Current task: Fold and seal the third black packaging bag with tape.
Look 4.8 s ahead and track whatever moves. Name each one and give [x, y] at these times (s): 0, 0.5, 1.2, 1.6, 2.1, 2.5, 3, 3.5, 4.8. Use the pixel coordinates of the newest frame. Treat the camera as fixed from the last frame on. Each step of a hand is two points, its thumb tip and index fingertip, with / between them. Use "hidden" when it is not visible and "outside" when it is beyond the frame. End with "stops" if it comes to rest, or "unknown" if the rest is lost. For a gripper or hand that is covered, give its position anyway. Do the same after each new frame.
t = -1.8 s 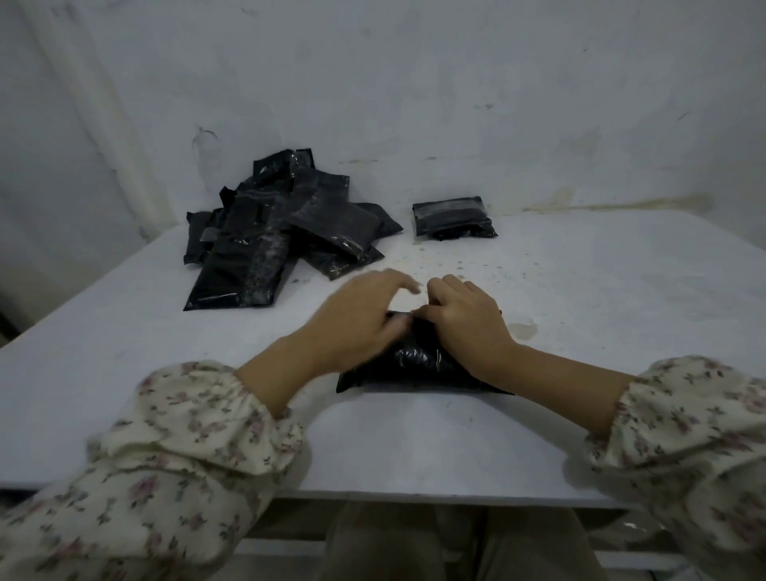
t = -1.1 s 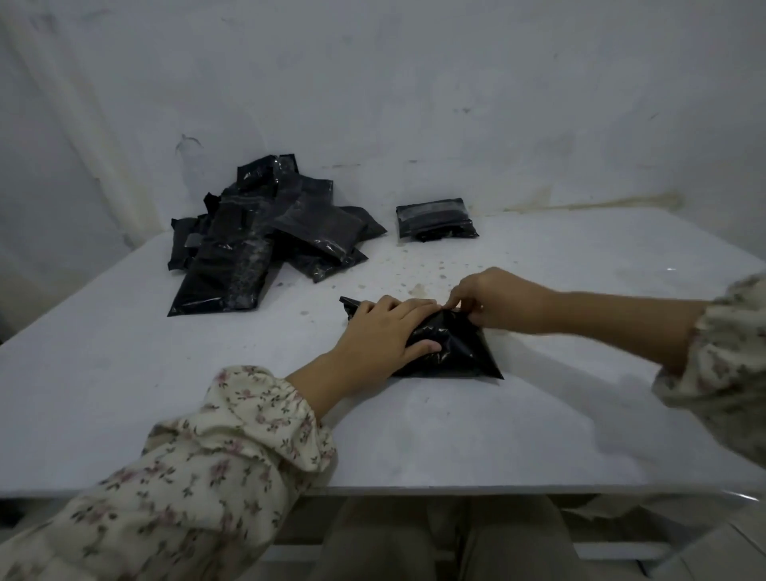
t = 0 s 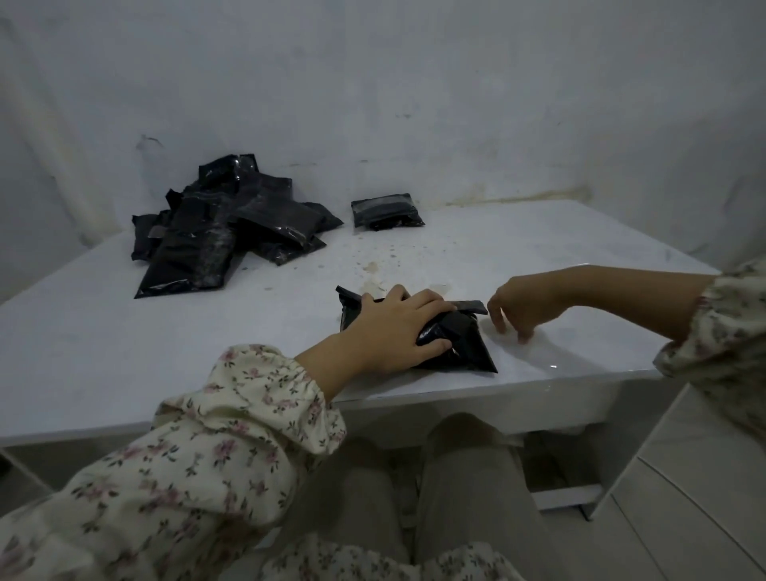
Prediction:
black plastic packaging bag: [425, 334] [426, 335] [434, 337] [433, 338] [432, 336] [433, 337] [399, 333] [386, 338] [375, 342]
clear tape strip: [533, 355] [533, 355] [527, 352] [524, 354] [523, 357] [501, 366] [436, 335] [386, 297] [382, 300]
left hand: [450, 339]/[453, 302] [454, 339]/[451, 303] [458, 344]/[458, 305] [457, 344]/[457, 306] [457, 341]/[455, 306] [454, 344]/[455, 305] [423, 346]/[422, 301] [394, 353]/[397, 315] [326, 287]/[343, 306]
right hand: [519, 343]/[503, 331] [528, 327]/[507, 323] [520, 339]/[509, 321] [534, 322]/[529, 335] [553, 331]/[547, 344] [534, 346]/[533, 360] [426, 302]/[430, 299] [408, 258]/[423, 263] [427, 288]/[434, 288]

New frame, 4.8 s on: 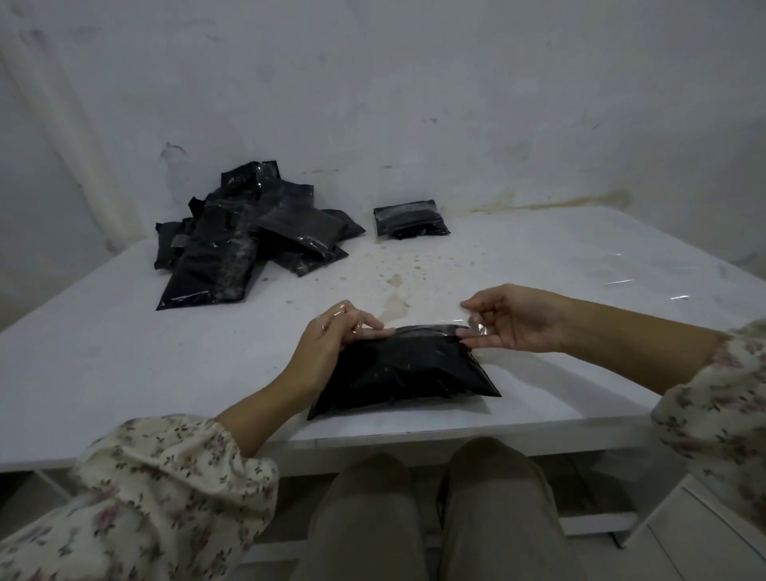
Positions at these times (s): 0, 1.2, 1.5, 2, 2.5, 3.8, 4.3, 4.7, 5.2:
clear tape strip: [413, 326] [403, 324] [398, 322] [395, 324] [392, 329] [393, 328] [403, 331] [405, 333] [412, 336]
left hand: [353, 309]/[371, 332] [336, 313]/[344, 340] [331, 312]/[340, 340] [335, 313]/[341, 340] [337, 313]/[338, 336] [343, 297]/[348, 325] [349, 296]/[354, 326] [352, 296]/[351, 327] [357, 299]/[359, 327]
right hand: [459, 310]/[468, 311] [448, 316]/[450, 315] [444, 307]/[446, 311] [441, 323]/[446, 324] [439, 334]/[440, 332] [459, 331]/[464, 325] [469, 333]/[469, 341] [479, 330]/[477, 324] [477, 321]/[477, 316]

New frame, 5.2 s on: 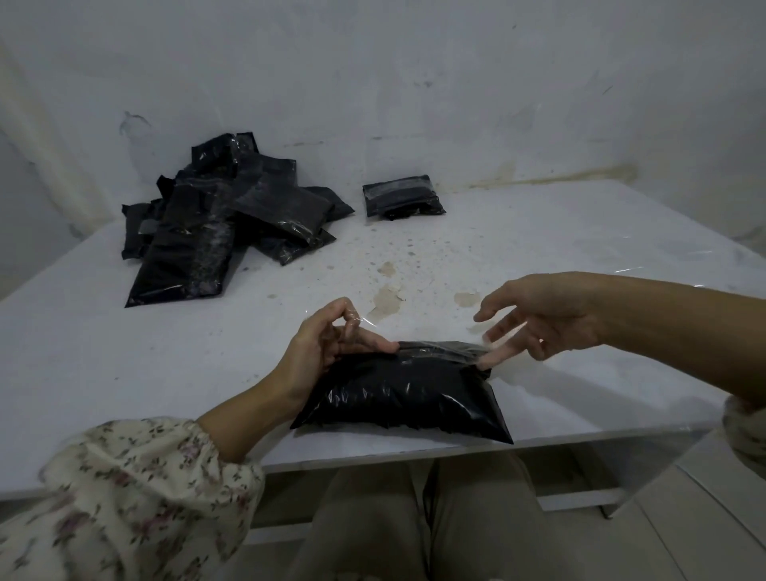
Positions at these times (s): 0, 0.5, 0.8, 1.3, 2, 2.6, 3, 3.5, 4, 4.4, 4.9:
black plastic packaging bag: [403, 391] [400, 383] [384, 367] [386, 371] [388, 379] [386, 377] [387, 370] [387, 369] [389, 372] [395, 364] [395, 364]
clear tape strip: [405, 344] [388, 334] [377, 321] [377, 322] [382, 333] [383, 328] [376, 322] [373, 307] [369, 312] [376, 308] [379, 305]
left hand: [343, 303]/[346, 336] [357, 296]/[352, 323] [363, 303]/[342, 308] [381, 323]/[341, 315] [395, 365]/[349, 326] [398, 359]/[360, 308] [392, 359]/[351, 299] [390, 359]/[353, 294] [396, 361]/[357, 296] [403, 353]/[362, 293] [402, 354]/[355, 294]
right hand: [477, 325]/[477, 317] [439, 421]/[423, 394] [418, 377]/[401, 376] [442, 352]/[425, 331] [437, 333]/[442, 338] [434, 344]/[421, 329] [440, 315]/[426, 321] [445, 307]/[443, 316] [444, 340]/[418, 262] [425, 337]/[419, 280] [435, 336]/[425, 287]

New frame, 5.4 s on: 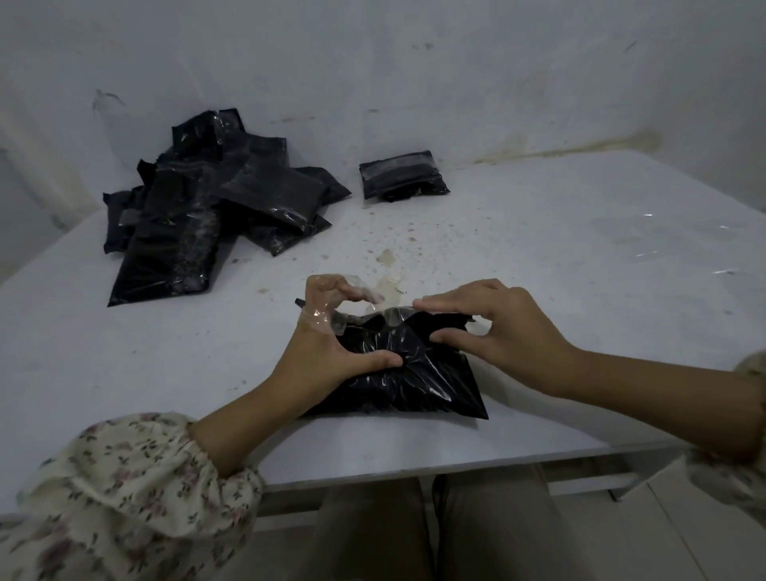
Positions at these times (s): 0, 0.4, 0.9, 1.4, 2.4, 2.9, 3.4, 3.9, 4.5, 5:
black plastic packaging bag: [394, 371] [393, 374] [392, 372] [393, 370] [365, 366] [361, 364] [361, 362] [356, 363] stops
clear tape strip: [377, 308] [375, 316] [381, 323] [381, 318] [361, 317] [352, 318] [342, 320] [341, 309] [331, 302] [315, 297]
left hand: [405, 356]/[361, 283] [400, 370]/[374, 303] [411, 357]/[360, 303] [403, 357]/[360, 301] [331, 312]/[327, 333] [306, 314]/[308, 345] [299, 311]/[285, 337] [298, 289]/[283, 311] [311, 277]/[304, 296] [290, 276]/[288, 293]
right hand: [427, 334]/[412, 290] [435, 327]/[413, 312] [439, 347]/[414, 329] [401, 294]/[393, 290] [379, 399]/[371, 290] [376, 400]/[365, 293] [372, 397]/[360, 293] [373, 399]/[361, 300] [356, 393]/[338, 258] [363, 389]/[331, 277]

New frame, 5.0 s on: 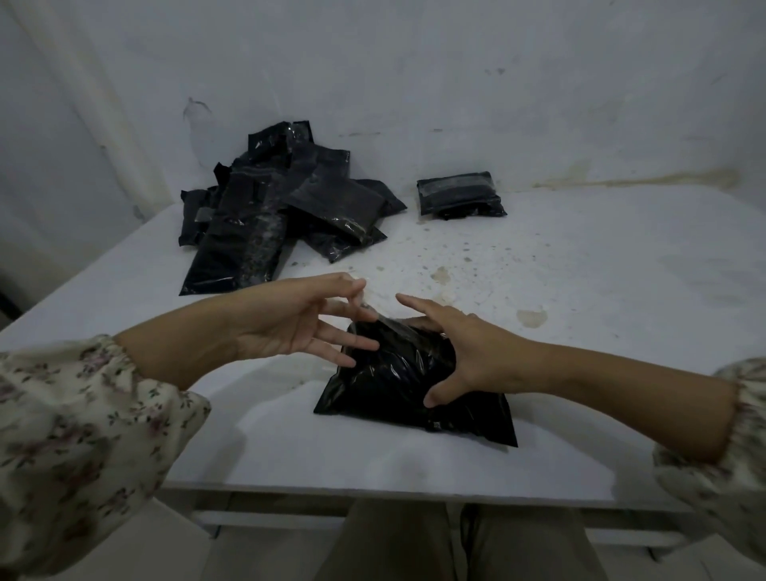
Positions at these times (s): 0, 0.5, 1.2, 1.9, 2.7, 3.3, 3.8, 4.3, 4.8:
black plastic packaging bag: [413, 381] [413, 379] [415, 376] [416, 372] [419, 363] [416, 370] [412, 377] [414, 378] [410, 382]
clear tape strip: [385, 310] [377, 315] [374, 311] [382, 308] [396, 294] [394, 296] [383, 301] [377, 304] [372, 313]
left hand: [365, 288]/[359, 303] [357, 303]/[351, 318] [356, 290]/[359, 318] [318, 299]/[312, 331] [379, 339]/[349, 266] [382, 329]/[394, 315] [408, 357]/[403, 328] [398, 342]/[394, 324] [375, 347]/[386, 333]
right hand: [418, 405]/[395, 291] [418, 400]/[387, 284] [387, 299]/[382, 317] [401, 294]/[394, 313] [408, 281]/[397, 294] [404, 321]/[396, 301] [405, 325]/[391, 307] [401, 324]/[390, 309] [400, 336]/[386, 318]

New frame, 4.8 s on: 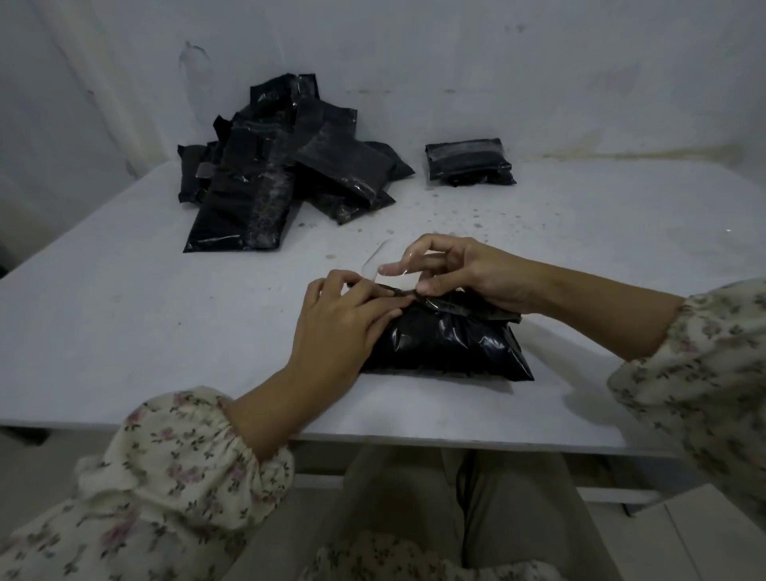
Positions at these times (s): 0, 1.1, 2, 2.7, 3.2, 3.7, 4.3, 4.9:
black plastic packaging bag: [429, 338] [421, 335] [418, 334] [430, 321] [423, 320] stops
clear tape strip: [393, 268] [377, 278] [375, 278] [387, 277] [386, 284] [382, 276] [381, 272] [383, 284]
left hand: [395, 302]/[404, 290] [340, 261]/[347, 271] [338, 265]/[343, 273] [344, 266]/[349, 271] [335, 282]/[329, 275] [365, 235]/[348, 199] [354, 239]/[338, 174] [350, 272]/[311, 205]
right hand: [420, 293]/[408, 273] [409, 301]/[388, 290] [411, 312]/[404, 273] [426, 311]/[415, 267] [430, 316]/[412, 281] stops

